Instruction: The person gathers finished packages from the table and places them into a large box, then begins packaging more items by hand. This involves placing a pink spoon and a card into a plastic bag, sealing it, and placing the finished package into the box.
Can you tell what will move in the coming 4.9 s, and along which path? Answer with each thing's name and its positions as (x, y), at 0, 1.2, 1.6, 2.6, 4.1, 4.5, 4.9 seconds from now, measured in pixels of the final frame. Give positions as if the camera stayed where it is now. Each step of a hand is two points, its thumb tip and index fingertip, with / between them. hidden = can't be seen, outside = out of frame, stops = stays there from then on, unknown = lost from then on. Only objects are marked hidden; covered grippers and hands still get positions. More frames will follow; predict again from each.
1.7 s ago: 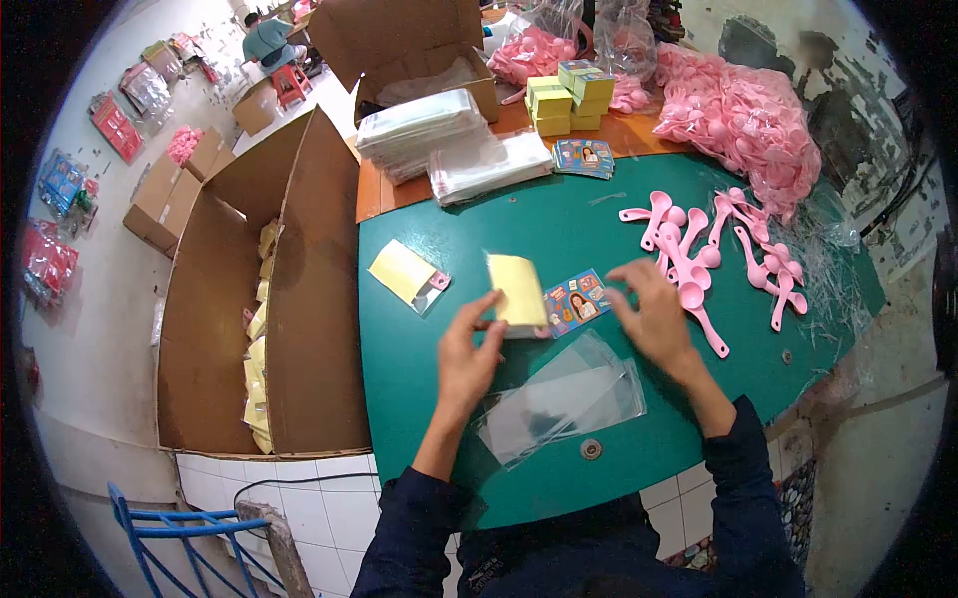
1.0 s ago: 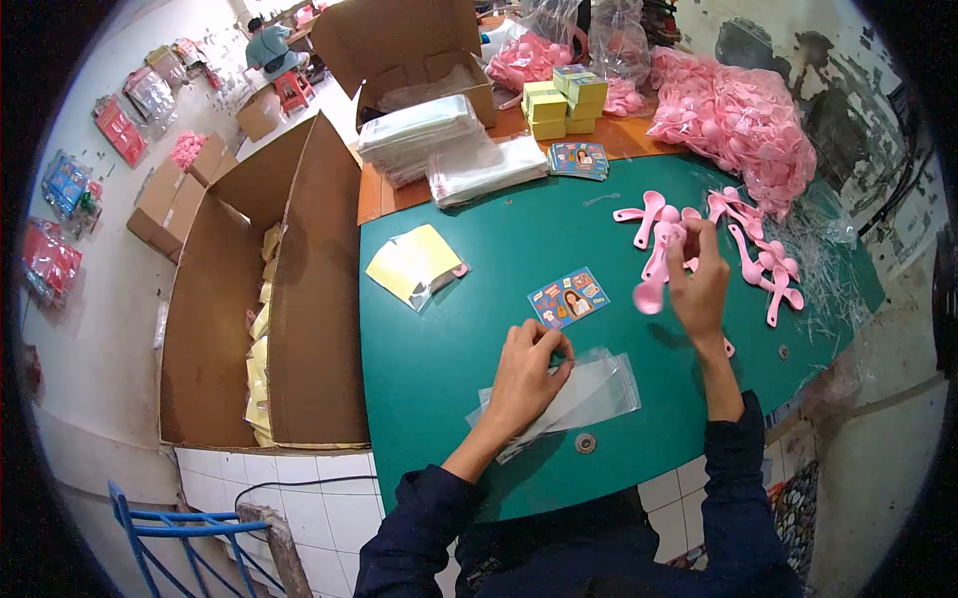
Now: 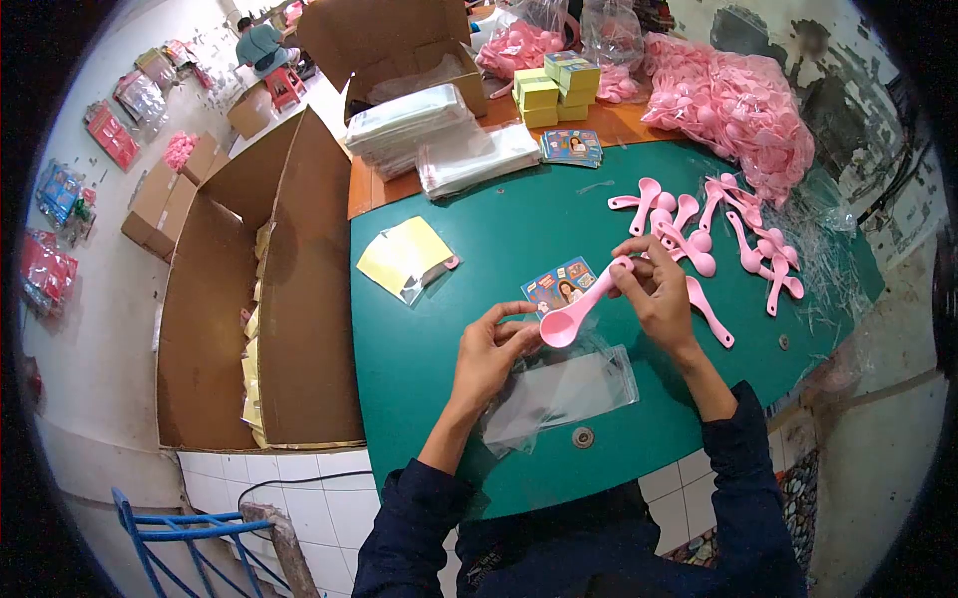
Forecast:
pink plastic spoon: (584, 303) (560, 336) (520, 358) (521, 377) (532, 387) (550, 334) (549, 322)
colorful picture card with yellow back: (560, 286) (560, 286) (562, 290) (590, 300) (560, 340) (545, 311) (530, 299)
clear plastic bag: (531, 377) (545, 358) (525, 335) (537, 360) (542, 369) (561, 318) (554, 307)
left hand: (534, 326)/(533, 311) (543, 327)/(563, 344) (508, 303)/(533, 313) (532, 329)/(545, 335) (551, 350)/(534, 288) (512, 331)/(495, 282) (507, 313)/(508, 300)
right hand: (614, 268)/(616, 256) (587, 290)/(587, 282) (567, 285)/(570, 256) (594, 298)/(581, 274) (571, 353)/(568, 342) (579, 314)/(595, 312) (572, 302)/(572, 310)

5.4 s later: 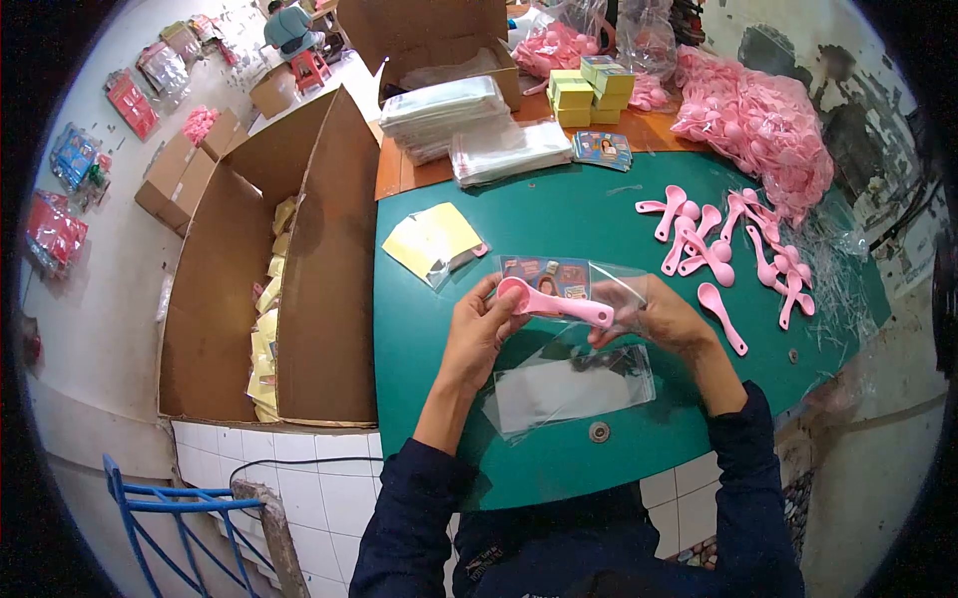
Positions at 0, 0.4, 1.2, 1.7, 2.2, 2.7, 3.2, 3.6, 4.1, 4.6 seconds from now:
pink plastic spoon: (554, 303) (572, 263) hidden hidden hidden (584, 305) (572, 317) (579, 311) (582, 304) (582, 312)
colorful picture card with yellow back: (546, 281) (565, 253) (570, 266) (572, 268) (568, 263) (571, 266) (561, 274) (561, 273) (565, 270) (561, 277)
clear plastic bag: (566, 292) (580, 262) (570, 290) (572, 288) (567, 282) (572, 281) (562, 289) stops
left hand: (517, 288)/(519, 279) (531, 291)/(502, 267) (548, 335)/(535, 293) (537, 321)/(531, 302) (550, 322)/(519, 278) (550, 315)/(566, 308) (542, 320)/(542, 293) (554, 314)/(549, 309) (556, 314)/(548, 308) (556, 319)/(545, 322)
right hand: (608, 316)/(581, 306) (614, 278)/(609, 252) (565, 342)/(566, 317) (566, 352)/(570, 333) (574, 375)/(581, 360) (703, 291)/(710, 235) (602, 311)/(603, 299) (612, 331)/(596, 300) (590, 322)/(601, 310) (591, 304)/(599, 304)

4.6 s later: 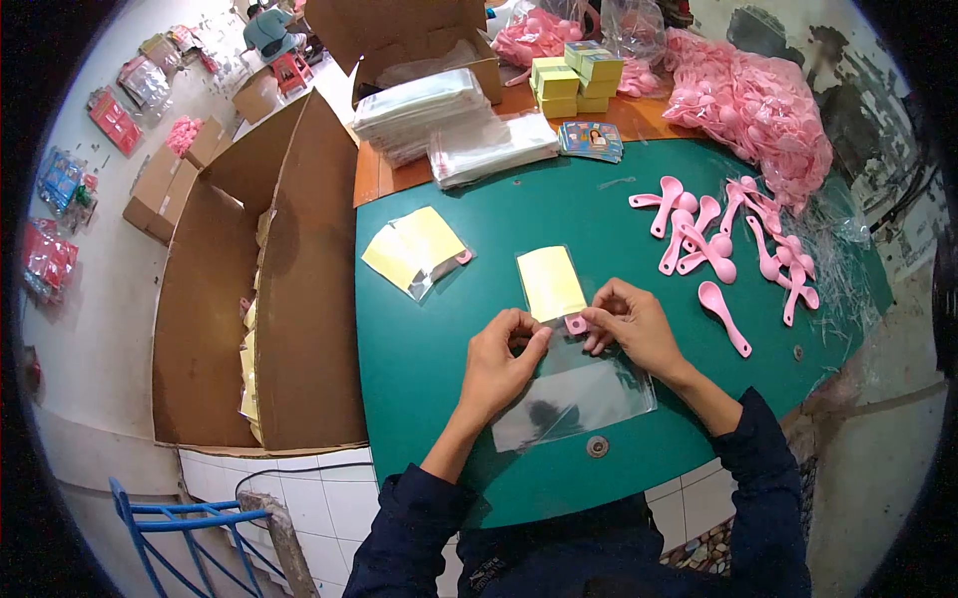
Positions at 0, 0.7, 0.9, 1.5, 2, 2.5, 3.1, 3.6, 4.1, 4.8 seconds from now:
pink plastic spoon: (575, 321) (577, 326) (564, 324) (481, 270) stops
colorful picture card with yellow back: (551, 283) (551, 285) (543, 279) (449, 244) stops
clear plastic bag: (554, 292) (554, 294) (546, 290) (455, 252) stops
pink plastic spoon: (665, 206) (665, 206) (665, 206) (662, 238) (620, 282) (582, 314) (551, 373) (555, 385) (557, 381) (562, 352)
colorful picture card with yellow back: hidden hidden hidden hidden hidden (591, 139) (587, 137) (608, 135) (609, 274) (620, 304)
clear plastic bag: hidden hidden (558, 365) (570, 352) (555, 355) (561, 337) (551, 345) (560, 350) (566, 357) (577, 335)
left hand: (547, 331)/(535, 334) (543, 330)/(533, 319) (529, 323)/(518, 287) (570, 343)/(565, 322) (558, 322)/(539, 300) (558, 319)/(560, 304) (535, 306)/(571, 311) (546, 318)/(582, 324) (557, 319)/(577, 325) (590, 302)/(591, 295)
right hand: (584, 313)/(593, 312) (584, 314)/(586, 305) (595, 301)/(592, 286) (662, 246)/(653, 235) (643, 257)/(665, 237) (609, 279)/(621, 267) (597, 135)/(604, 141) (625, 128)/(631, 124) (652, 258)/(653, 242) (658, 287)/(649, 271)

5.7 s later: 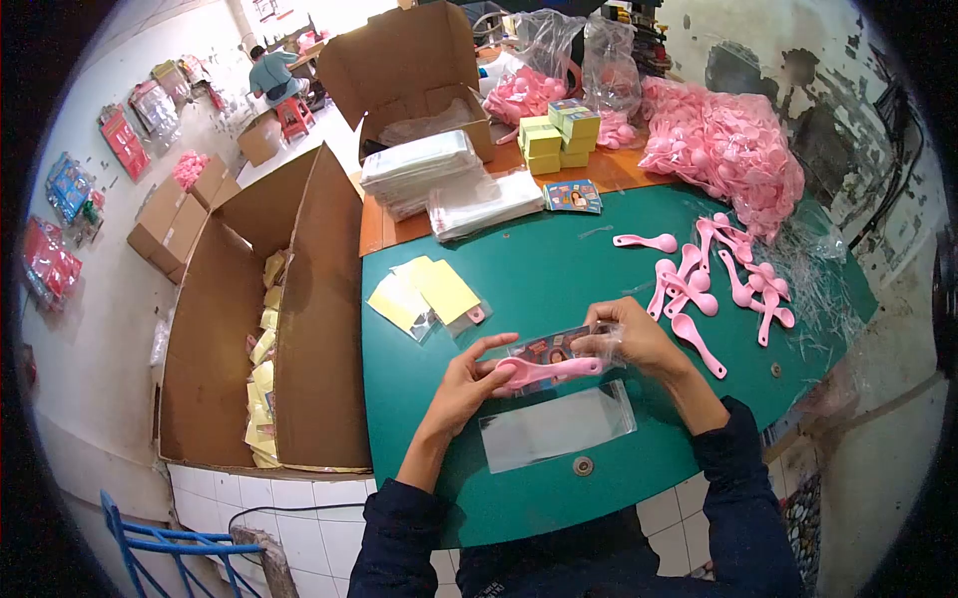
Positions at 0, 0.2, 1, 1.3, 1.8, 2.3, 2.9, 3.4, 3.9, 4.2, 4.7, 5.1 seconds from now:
pink plastic spoon: (546, 371) (550, 373) hidden hidden (543, 348) (541, 345) (546, 344) (548, 341) (549, 347) (550, 351) (552, 357) (546, 347)
colorful picture card with yellow back: (554, 356) (538, 364) (532, 310) (530, 311) (533, 307) (533, 306) (534, 305) (534, 303) (535, 306) stops
clear plastic bag: (554, 360) (562, 364) (535, 327) (534, 328) (534, 325) (534, 325) (535, 326) (535, 324) (536, 324) (539, 329) stops
left hand: (514, 368)/(515, 340) (516, 369)/(520, 349) (534, 376)/(517, 340) (537, 385)/(518, 342) (532, 372)/(513, 334) (530, 371)/(506, 333) (527, 372)/(511, 341) (513, 381)/(507, 336) (508, 364)/(509, 333) (527, 379)/(522, 336) (526, 374)/(544, 363) (517, 365)/(536, 359)
right hand: (575, 350)/(591, 345) (571, 356)/(586, 356) (550, 362)/(542, 344) (550, 352)/(539, 338) (551, 350)/(536, 332) (552, 350)/(538, 331) (552, 352)/(541, 328) (551, 357)/(544, 332) (540, 394)/(542, 377) (537, 411)/(543, 399) (785, 254)/(789, 249) (563, 379)/(564, 335)

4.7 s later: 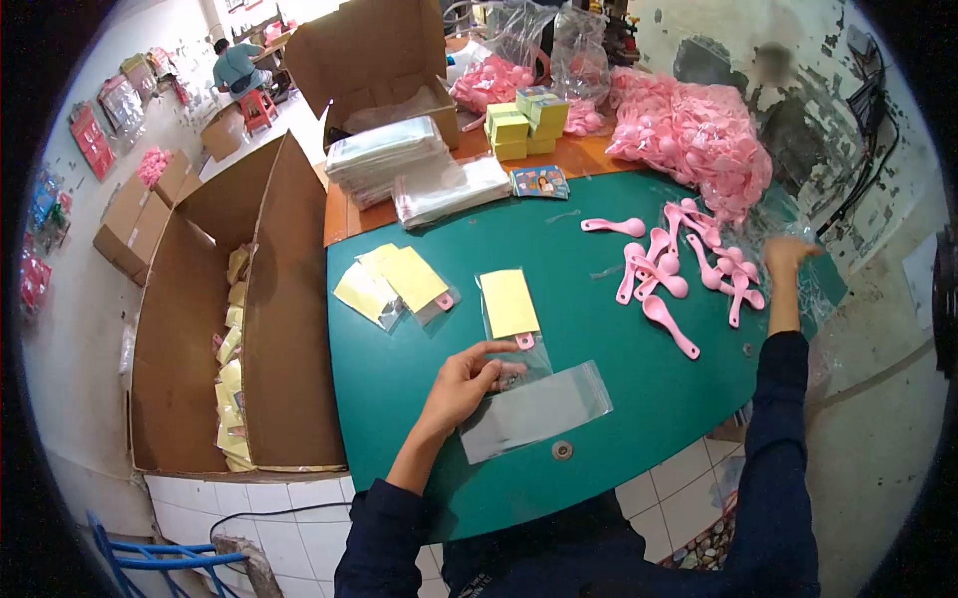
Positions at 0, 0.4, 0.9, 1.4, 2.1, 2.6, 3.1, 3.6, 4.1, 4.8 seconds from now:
pink plastic spoon: (525, 341) (520, 331) (529, 339) (533, 334) (530, 337) (512, 328) (456, 268) stops
colorful picture card with yellow back: (509, 302) (506, 297) (511, 307) (507, 306) (505, 308) (489, 301) (433, 245) stops
clear plastic bag: (513, 324) (511, 320) (516, 325) (512, 315) (510, 317) (492, 308) (436, 251) stops
pink plastic spoon: (671, 324) (671, 324) (671, 324) (671, 324) (671, 324) (671, 324) (655, 324) (622, 352) (629, 357) (605, 336)
left hand: (500, 360)/(517, 348) (491, 350)/(509, 344) (500, 362)/(490, 353) (500, 350)/(495, 356) (495, 349)/(480, 329) (477, 320)/(472, 300) (570, 398)/(565, 371) (557, 379)/(556, 371) (538, 356)/(542, 351) (541, 375)/(543, 369)
right hand: (754, 238)/(758, 234) (537, 363)/(537, 319) (545, 349)/(548, 336) (542, 323)/(545, 328) (540, 326)/(530, 305) (587, 339)/(581, 293) (669, 336)/(670, 322) (652, 328)/(648, 310) (669, 329)/(668, 323) (648, 324)/(650, 313)

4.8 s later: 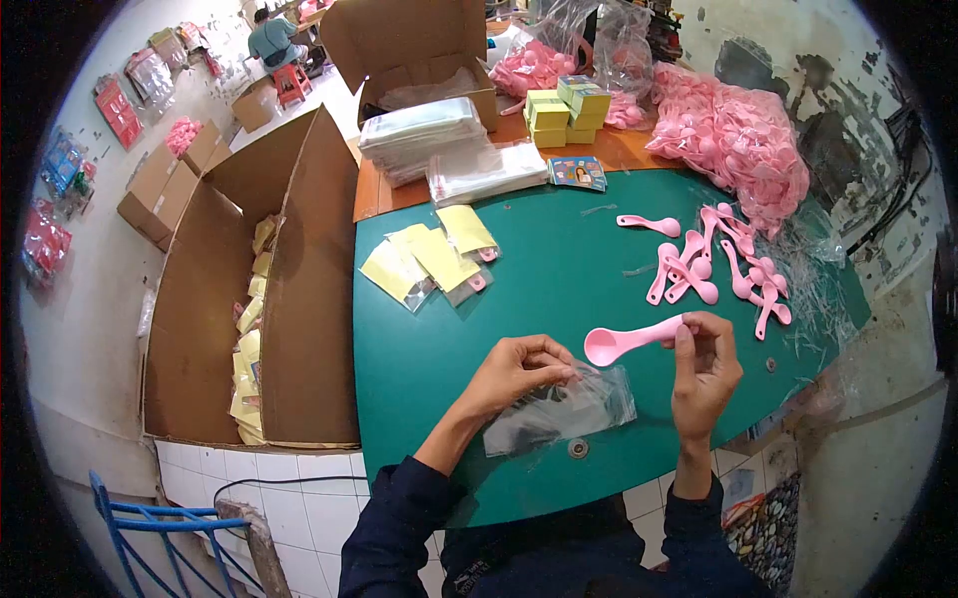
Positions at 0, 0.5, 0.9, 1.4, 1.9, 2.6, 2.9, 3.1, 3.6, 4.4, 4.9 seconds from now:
pink plastic spoon: (635, 338) (626, 345) (618, 353) (621, 351) (621, 350) (624, 296) (554, 288) (536, 301) (504, 315) (512, 338) (527, 348)
clear plastic bag: (557, 404) (556, 404) (556, 403) (556, 402) (555, 400) (604, 306) (566, 246) (560, 256) (524, 283) (530, 321) (547, 340)
colorful picture card with yellow back: hidden hidden hidden hidden hidden (576, 161) (576, 161) (577, 172) (586, 166) (581, 295) (575, 326)
left hand: (566, 371)/(568, 364) (566, 381)/(575, 367) (562, 374)/(574, 360) (567, 373)/(582, 348) (572, 380)/(580, 344) (589, 283)/(604, 291) (552, 225)/(583, 244) (534, 234)/(570, 263) (525, 254)/(546, 274) (545, 291)/(551, 298) (569, 309)/(565, 275)
right hand: (679, 330)/(682, 319) (672, 332)/(675, 324) (667, 335)/(668, 328) (668, 334)/(670, 326) (671, 337)/(673, 327) (664, 264)/(673, 240) (679, 172)/(603, 198) (587, 158)/(606, 176) (609, 169)/(613, 163) (609, 280)/(603, 274) (583, 319)/(572, 315)

